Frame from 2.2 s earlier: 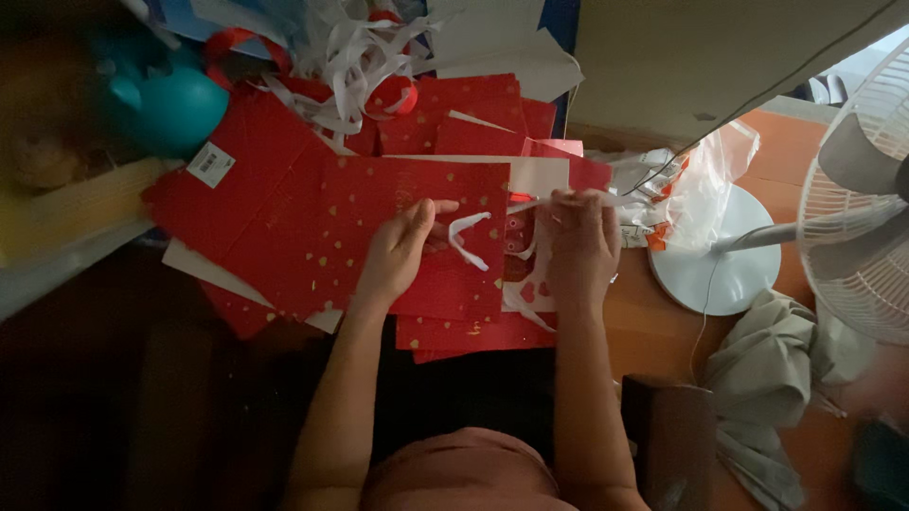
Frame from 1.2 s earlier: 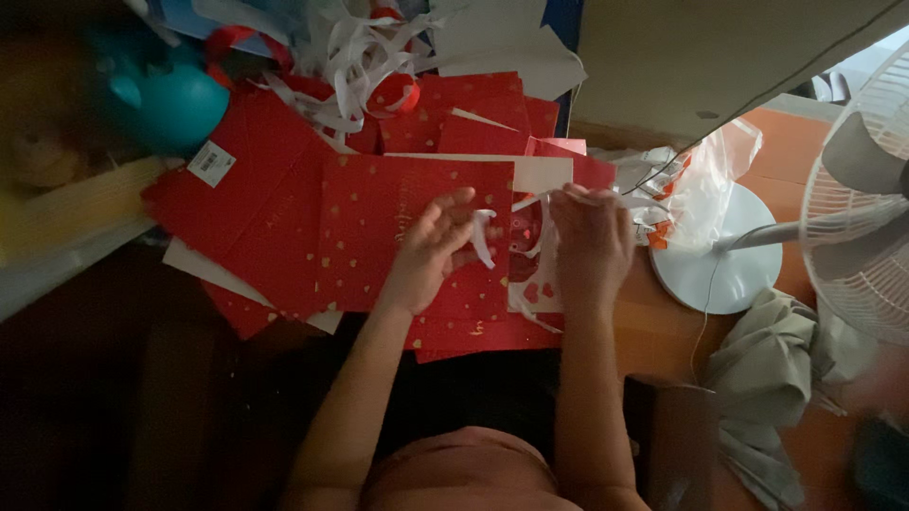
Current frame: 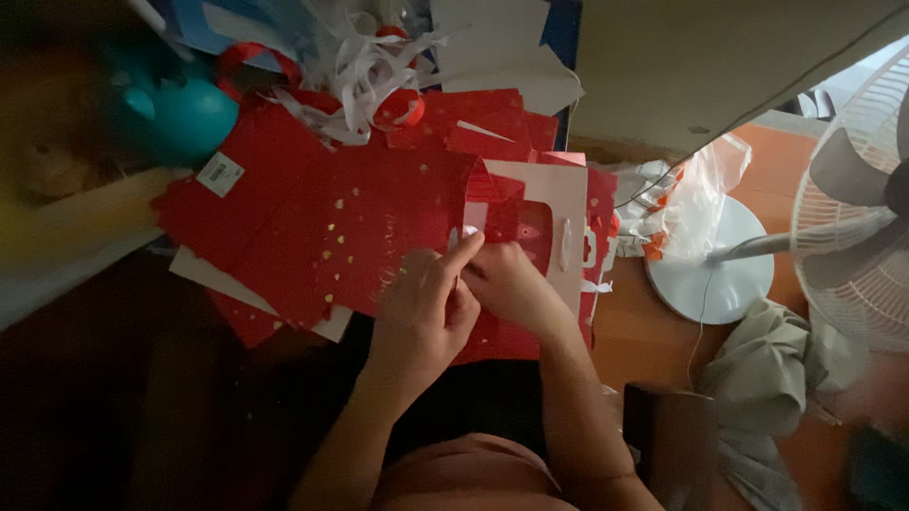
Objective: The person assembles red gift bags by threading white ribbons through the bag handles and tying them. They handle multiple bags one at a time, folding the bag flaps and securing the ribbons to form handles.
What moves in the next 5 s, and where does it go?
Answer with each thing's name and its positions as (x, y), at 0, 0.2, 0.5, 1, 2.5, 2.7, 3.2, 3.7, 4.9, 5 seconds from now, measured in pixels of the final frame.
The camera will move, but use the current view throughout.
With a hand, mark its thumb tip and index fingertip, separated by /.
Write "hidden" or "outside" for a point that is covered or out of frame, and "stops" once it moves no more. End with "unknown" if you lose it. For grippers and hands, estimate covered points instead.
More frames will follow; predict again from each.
red gift bag with gold hearts: (405, 227) (411, 228) (406, 226) (408, 231) (424, 208) (427, 212) (430, 201) (434, 203) (445, 207) (446, 205)
white ribbon: (535, 304) (535, 304) (535, 304) (563, 272) (509, 289) (539, 299) (498, 288) (502, 304) (441, 218) (453, 207)
left hand: (464, 279)/(473, 229) (453, 274)/(464, 225) (447, 273)/(454, 222) (435, 272)/(427, 213) (524, 270)/(483, 238) (505, 252)/(483, 243) (490, 244)/(484, 253) (487, 255)/(484, 254) (435, 208)/(448, 202) (465, 220)/(472, 210)
right hand: (458, 270)/(462, 266) (471, 281)/(469, 270) (534, 275)/(529, 236) (654, 289)/(665, 240) (554, 242)/(544, 230) (575, 240)/(585, 206) (516, 237)/(514, 221) (510, 259)/(509, 245) (519, 256)/(517, 249) (522, 256)/(522, 254)

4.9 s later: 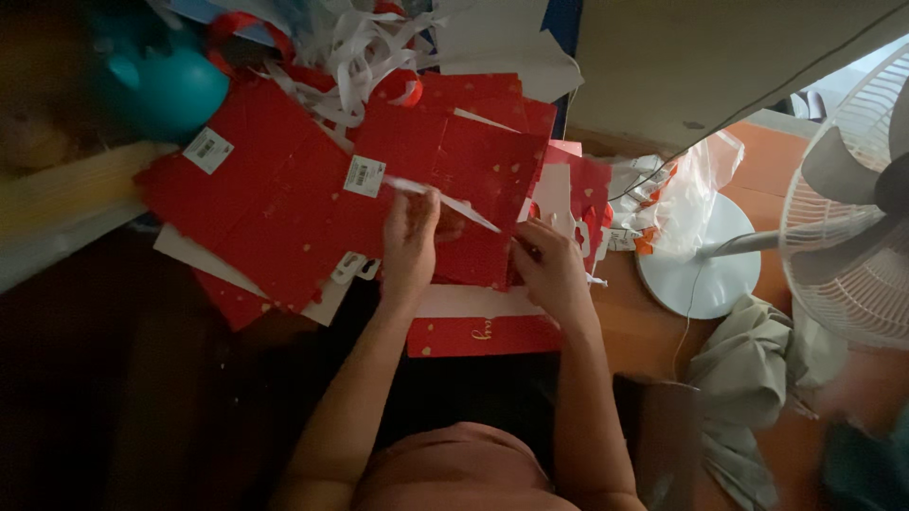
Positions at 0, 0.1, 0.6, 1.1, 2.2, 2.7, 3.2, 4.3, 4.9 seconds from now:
red gift bag with gold hearts: (440, 192) (441, 190) (439, 192) (441, 193) (392, 173) (429, 197) (439, 205) (419, 210) (425, 213)
white ribbon: (438, 202) (450, 189) (435, 198) (428, 206) (399, 236) (369, 235) (399, 258) (397, 272) (433, 218)
left hand: (431, 193)/(444, 187) (460, 205)/(467, 196) (437, 199)/(447, 198) (445, 209)/(461, 208) (403, 212)/(411, 199) (268, 193)/(278, 182) (389, 198)/(389, 194) (494, 234)/(482, 236) (436, 213)/(445, 206)
right hand: (514, 244)/(512, 236) (517, 244)/(517, 242) (514, 244)/(508, 241) (517, 240)/(507, 238) (467, 218)/(477, 213) (505, 233)/(512, 242) (513, 246)/(530, 206) (521, 254)/(511, 225) (560, 240)/(560, 226)

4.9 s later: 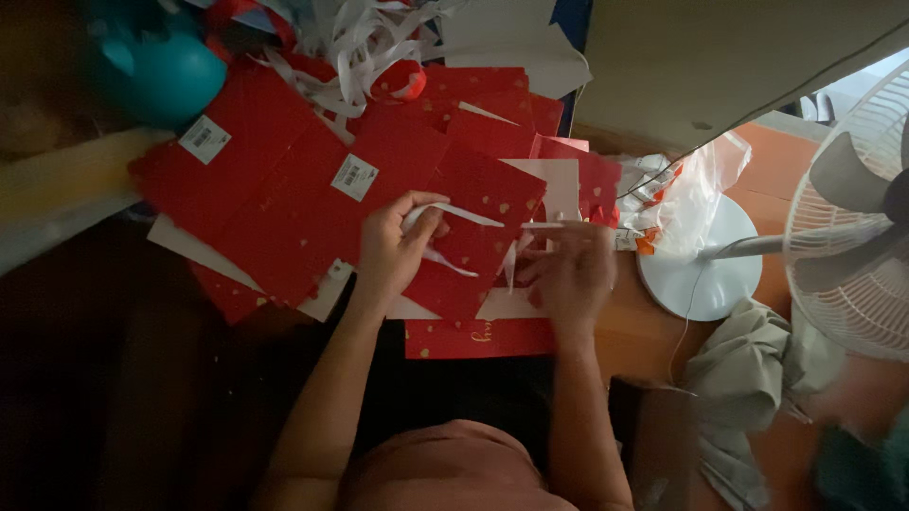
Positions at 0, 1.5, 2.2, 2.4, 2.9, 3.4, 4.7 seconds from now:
white ribbon: (433, 216) (440, 226) (435, 210) (437, 211) (446, 229) (514, 218) (489, 231)
left hand: (437, 210)/(447, 204) (418, 221)/(429, 190) (437, 220)/(440, 205) (442, 225)/(445, 220) (436, 229)/(446, 212) (469, 240)/(468, 222) (472, 241)/(461, 238)
right hand: (562, 242)/(563, 227) (514, 236)/(527, 198) (508, 232)/(507, 228) (500, 229)/(512, 201) (531, 219)/(518, 227) (597, 219)/(583, 220) (496, 262)/(497, 249)

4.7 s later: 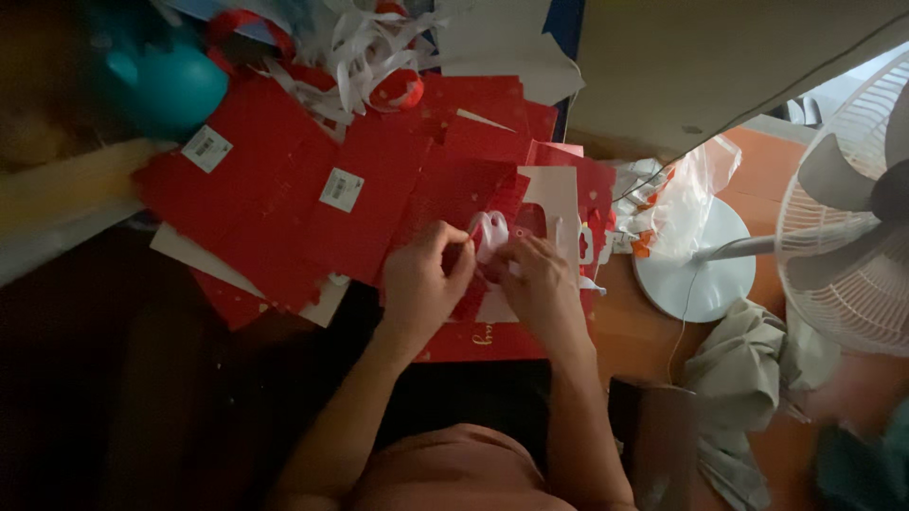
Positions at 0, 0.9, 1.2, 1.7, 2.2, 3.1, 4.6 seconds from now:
red gift bag with gold hearts: (416, 213) (440, 241) (447, 240) (462, 237) (476, 255) (509, 247) (509, 247)
red gift bag with gold hearts: (244, 192) (244, 192) (244, 192) (244, 192) (252, 194) (377, 221) (362, 230)
white ribbon: (487, 234) (511, 238) (526, 243) (534, 244) (543, 245) stops
left hand: (471, 244)/(460, 241) (486, 263)/(475, 264) (503, 260)/(502, 248) (438, 260)/(407, 209) (340, 284)/(298, 232) (354, 245)/(348, 212) (453, 240)/(441, 229)
right hand: (495, 264)/(496, 251) (494, 300)/(482, 265) (581, 252)/(569, 212) (453, 257)/(460, 213) (446, 258)/(450, 215) (456, 260)/(456, 217) (520, 194)/(515, 199)

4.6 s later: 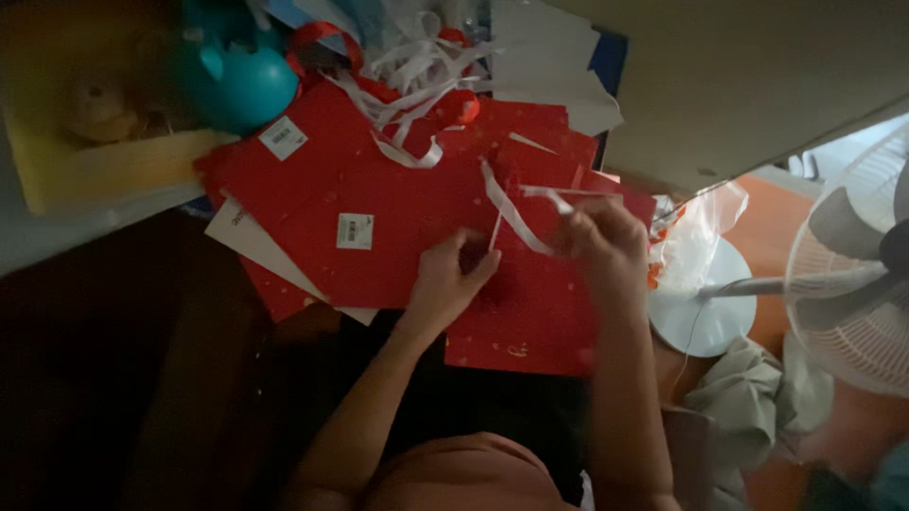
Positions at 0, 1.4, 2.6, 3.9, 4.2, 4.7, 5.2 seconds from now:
red gift bag with gold hearts: (419, 234) (438, 238) (436, 236) (440, 235) (442, 236) (460, 247) (460, 247)
white ribbon: (518, 220) (536, 219) (524, 218) (433, 238) (437, 246) (384, 241) (469, 256)
left hand: (500, 252)/(484, 241) (484, 275)/(481, 275) (453, 243)/(460, 243) (420, 229)/(425, 228) (425, 234)/(432, 234) (295, 211)/(290, 190) (475, 214)/(474, 200)
right hand: (572, 214)/(566, 218) (515, 268)/(521, 261) (507, 277)/(506, 268) (512, 276)/(516, 269) (515, 265)/(528, 267) (549, 270)/(554, 270) (541, 279)/(553, 242)

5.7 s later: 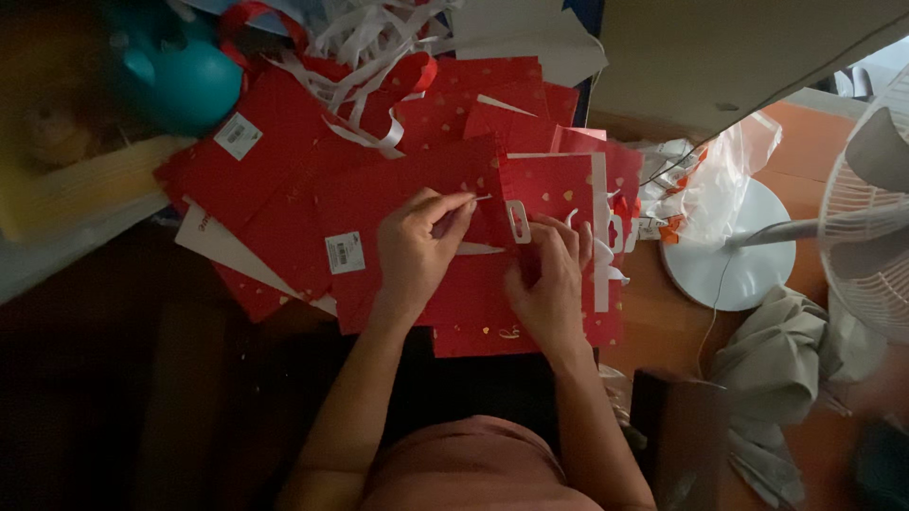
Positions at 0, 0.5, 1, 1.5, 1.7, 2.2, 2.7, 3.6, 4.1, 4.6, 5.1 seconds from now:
red gift bag with gold hearts: (419, 238) (416, 244) (417, 246) (421, 247) (419, 247) (419, 249) (421, 248) (420, 252) (419, 248) (412, 236) (477, 253)
white ribbon: (466, 247) (474, 255) (474, 256) (441, 225) (440, 224) (440, 227) (452, 224) (468, 224) (531, 206) (468, 220) (478, 272)
left hand: (470, 204)/(468, 194) (472, 214)/(474, 203) (470, 215)/(471, 202) (436, 203)/(427, 203) (434, 206)/(424, 208) (440, 209)/(431, 211) (458, 217)/(445, 226) (468, 226)/(451, 209) (513, 280)/(477, 213) (468, 285)/(452, 286) (427, 331)/(413, 336)
right hand: (515, 262)/(521, 229) (512, 234)/(503, 208) (503, 214)/(502, 183) (534, 209)/(525, 190) (538, 209)/(534, 202) (520, 221)/(524, 194) (520, 220)/(522, 195) (535, 216)/(531, 203) (610, 194)/(603, 194) (490, 255)/(484, 229) (495, 340)/(475, 321)

